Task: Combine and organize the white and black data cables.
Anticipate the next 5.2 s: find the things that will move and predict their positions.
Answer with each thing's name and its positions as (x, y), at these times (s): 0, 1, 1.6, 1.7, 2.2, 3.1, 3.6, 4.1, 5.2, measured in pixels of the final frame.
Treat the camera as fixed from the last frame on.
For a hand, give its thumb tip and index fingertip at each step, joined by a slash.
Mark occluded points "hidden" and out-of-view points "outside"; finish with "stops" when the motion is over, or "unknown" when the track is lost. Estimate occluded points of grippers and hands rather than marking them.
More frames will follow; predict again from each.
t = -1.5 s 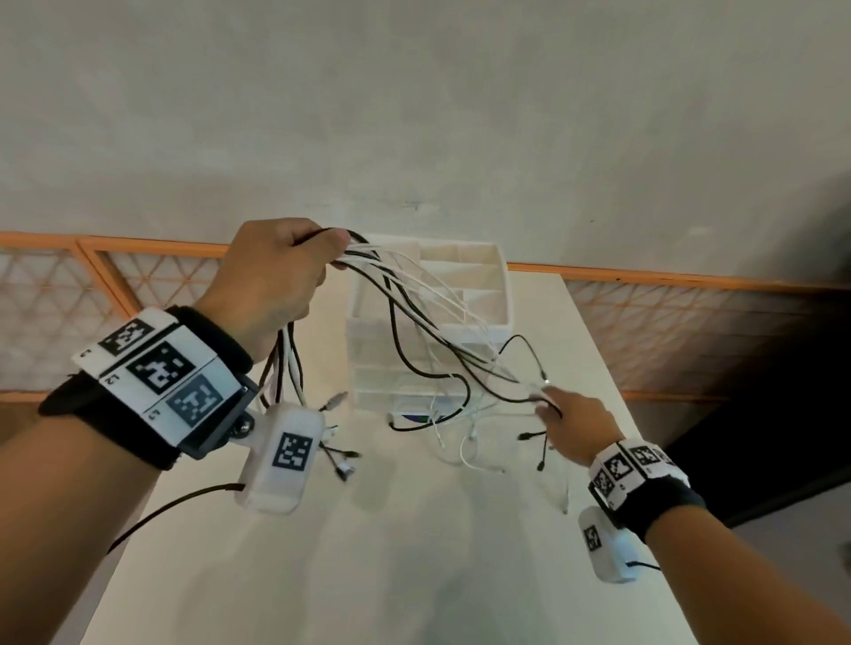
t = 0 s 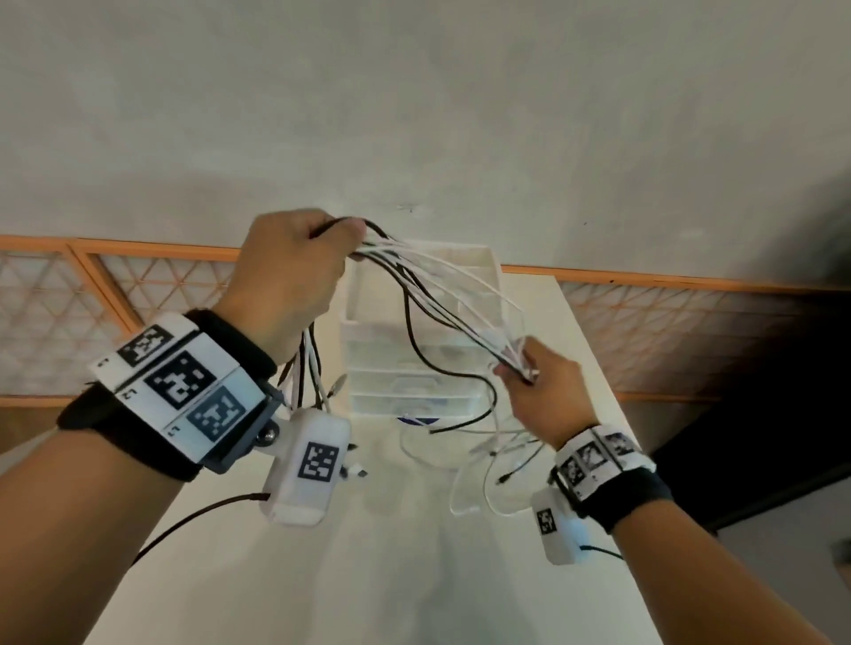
bundle of black and white data cables: (419, 286) (399, 323) (416, 322) (421, 335) (391, 309) (394, 290) (388, 292) (369, 274) (386, 318)
left hand: (361, 223)/(361, 262) (318, 227)/(293, 273) (342, 229)/(318, 274) (344, 247)/(329, 286) (305, 194)/(287, 247) (361, 195)/(346, 243) (353, 202)/(332, 246) (314, 164)/(308, 210) (373, 237)/(354, 280)
right hand: (506, 366)/(504, 366) (514, 416)/(539, 434) (571, 409)/(562, 414) (564, 403)/(553, 396) (504, 445)/(534, 382) (508, 446)/(513, 386) (450, 381)/(439, 389) (496, 442)/(508, 444) (480, 348)/(489, 308)

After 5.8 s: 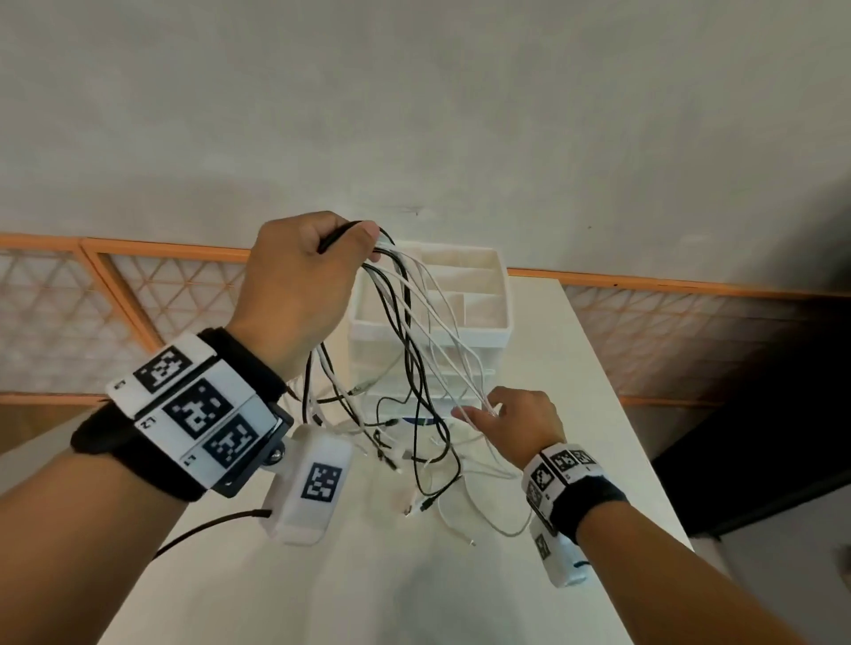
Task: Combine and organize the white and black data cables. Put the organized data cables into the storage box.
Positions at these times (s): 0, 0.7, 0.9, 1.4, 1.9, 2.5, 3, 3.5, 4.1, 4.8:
bundle of black and white data cables: (399, 313) (354, 302) (382, 324) (430, 310) (459, 334) (514, 290) (462, 445) (412, 413) (383, 422) (383, 405)
left hand: (370, 216)/(376, 255) (328, 228)/(311, 271) (382, 282)/(375, 297) (395, 327)/(409, 313) (422, 357)/(425, 355) (392, 317)/(383, 377) (386, 375)/(363, 414) (405, 424)/(408, 421) (370, 443)/(376, 411) (366, 366)/(392, 373)
right hand: (458, 403)/(490, 421) (552, 426)/(545, 432) (547, 400)/(554, 360) (484, 349)/(497, 364) (500, 342)/(521, 367) (606, 224)/(602, 227) (538, 485)/(522, 463) (407, 436)/(390, 378) (376, 435)/(355, 387) (404, 389)/(395, 390)

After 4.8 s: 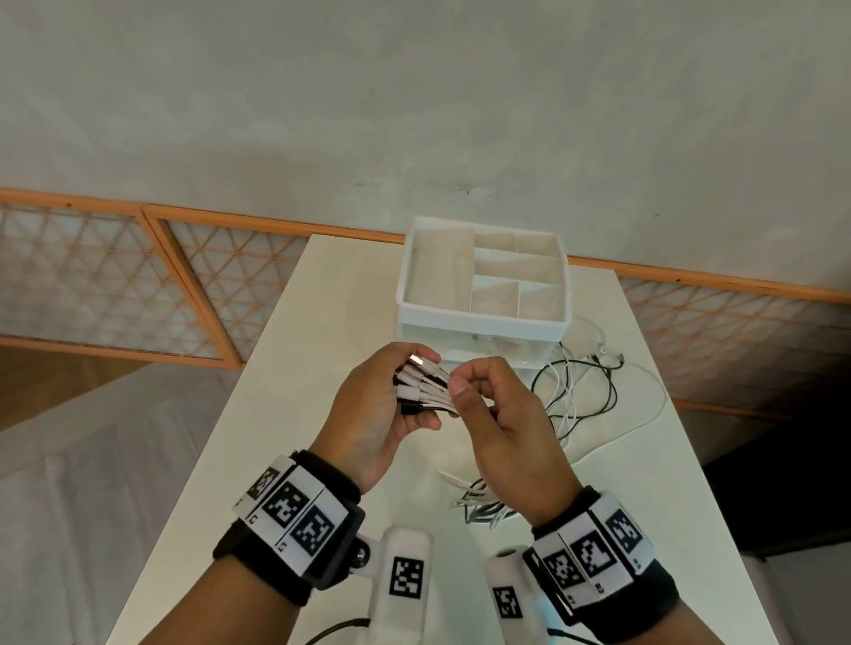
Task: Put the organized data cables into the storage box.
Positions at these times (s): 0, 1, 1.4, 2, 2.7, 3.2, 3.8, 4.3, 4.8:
bundle of black and white data cables: (432, 396) (445, 434) (467, 452) (467, 466) (414, 484) (436, 435) (442, 402) (465, 424) (426, 393)
left hand: (416, 354)/(443, 363) (424, 361)/(460, 395) (448, 400)/(451, 422) (459, 425)/(453, 446) (423, 414)/(423, 439) (426, 389)/(385, 445) (525, 371)/(488, 412) (489, 449)/(481, 446) (477, 378)/(482, 377)
right hand: (456, 381)/(445, 382) (458, 419)/(453, 417) (445, 461)/(461, 421) (471, 467)/(440, 446) (391, 486)/(395, 496) (469, 458)/(458, 448) (471, 419)/(455, 447) (481, 390)/(432, 359) (457, 449)/(467, 319)

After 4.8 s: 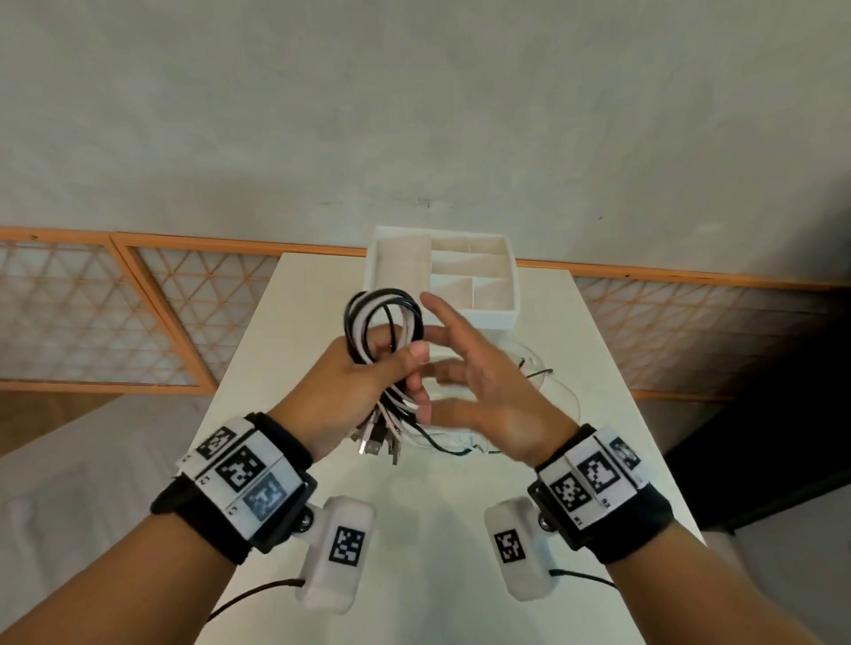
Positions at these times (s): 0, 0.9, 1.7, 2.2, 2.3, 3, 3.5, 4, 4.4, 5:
bundle of black and white data cables: (386, 366) (415, 392) (393, 390) (396, 393) (408, 408) (377, 368) (433, 416) (420, 392) (410, 383) (394, 375)
left hand: (427, 348)/(434, 351) (423, 434)/(422, 442) (448, 344)/(450, 400) (431, 390)/(438, 399) (438, 414)/(445, 415) (416, 363)/(422, 353) (474, 452)/(448, 436) (434, 409)/(434, 411) (456, 334)/(465, 364) (427, 333)/(435, 342)
right hand: (413, 408)/(416, 300) (477, 390)/(507, 406) (414, 385)/(394, 387) (434, 375)/(420, 298) (434, 371)/(392, 312) (406, 458)/(409, 473) (481, 409)/(491, 419) (459, 389)/(472, 397) (444, 362)/(427, 347) (405, 394)/(420, 332)

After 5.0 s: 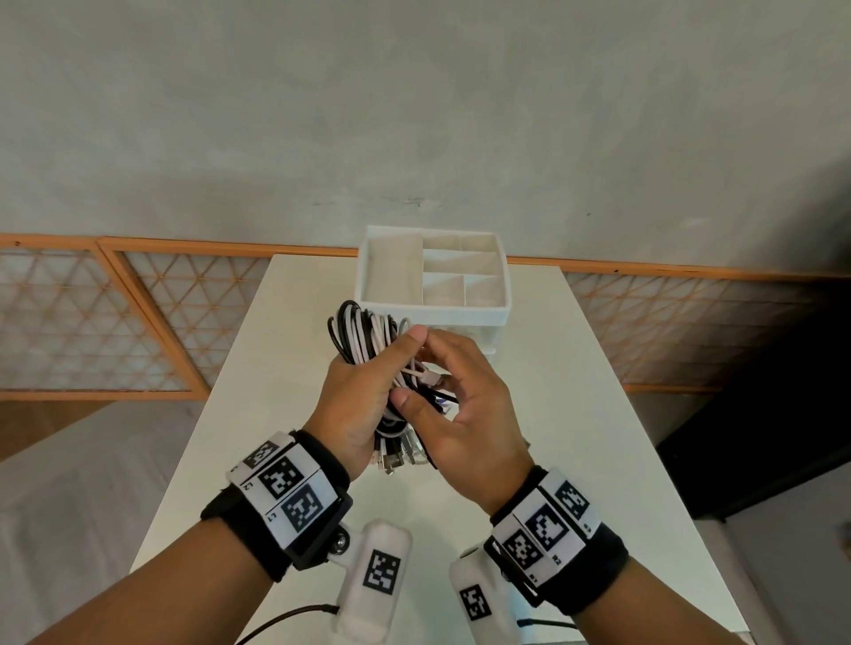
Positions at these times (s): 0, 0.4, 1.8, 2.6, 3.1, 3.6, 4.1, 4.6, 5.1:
bundle of black and white data cables: (388, 372) (385, 368) (408, 419) (362, 359) (385, 399) (405, 432) (389, 391) (408, 370) (402, 365)
left hand: (420, 330)/(429, 339) (428, 350)/(431, 354) (434, 459)/(435, 439) (396, 359)/(404, 352) (428, 417)/(417, 410) (428, 481)/(431, 458) (418, 406)/(408, 376) (459, 350)/(440, 336) (458, 329)/(425, 327)
right hand: (400, 391)/(413, 329) (392, 411)/(383, 352) (418, 489)/(421, 455) (415, 449)/(425, 437) (405, 446)/(420, 422) (424, 475)/(438, 410) (471, 387)/(475, 421) (454, 346)/(432, 360) (441, 362)/(421, 370)

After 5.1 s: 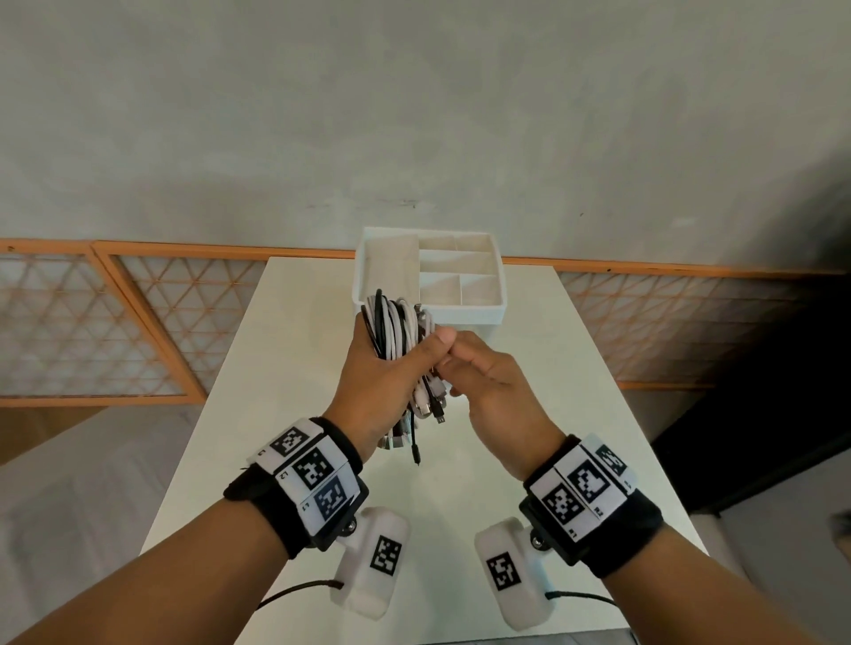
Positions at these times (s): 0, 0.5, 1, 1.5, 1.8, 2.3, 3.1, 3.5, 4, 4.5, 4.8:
bundle of black and white data cables: (402, 362) (397, 366) (402, 369) (405, 364) (409, 362) (417, 363) (391, 353) (408, 365) (406, 369) (382, 355) (378, 366)
left hand: (456, 325)/(423, 325) (433, 347)/(438, 357) (438, 357)/(445, 353) (431, 379)/(442, 370) (428, 384)/(436, 365) (439, 378)/(438, 350) (397, 359)/(406, 337) (418, 367)/(424, 343) (438, 388)/(434, 351) (392, 368)/(405, 351) (395, 383)/(399, 359)
right hand: (440, 358)/(420, 366) (424, 361)/(414, 349) (435, 367)/(421, 366) (389, 421)/(413, 318) (402, 421)/(414, 346) (397, 408)/(423, 340) (489, 310)/(482, 283) (452, 350)/(455, 320) (436, 359)/(425, 360) (367, 414)/(407, 296) (366, 418)/(387, 338)

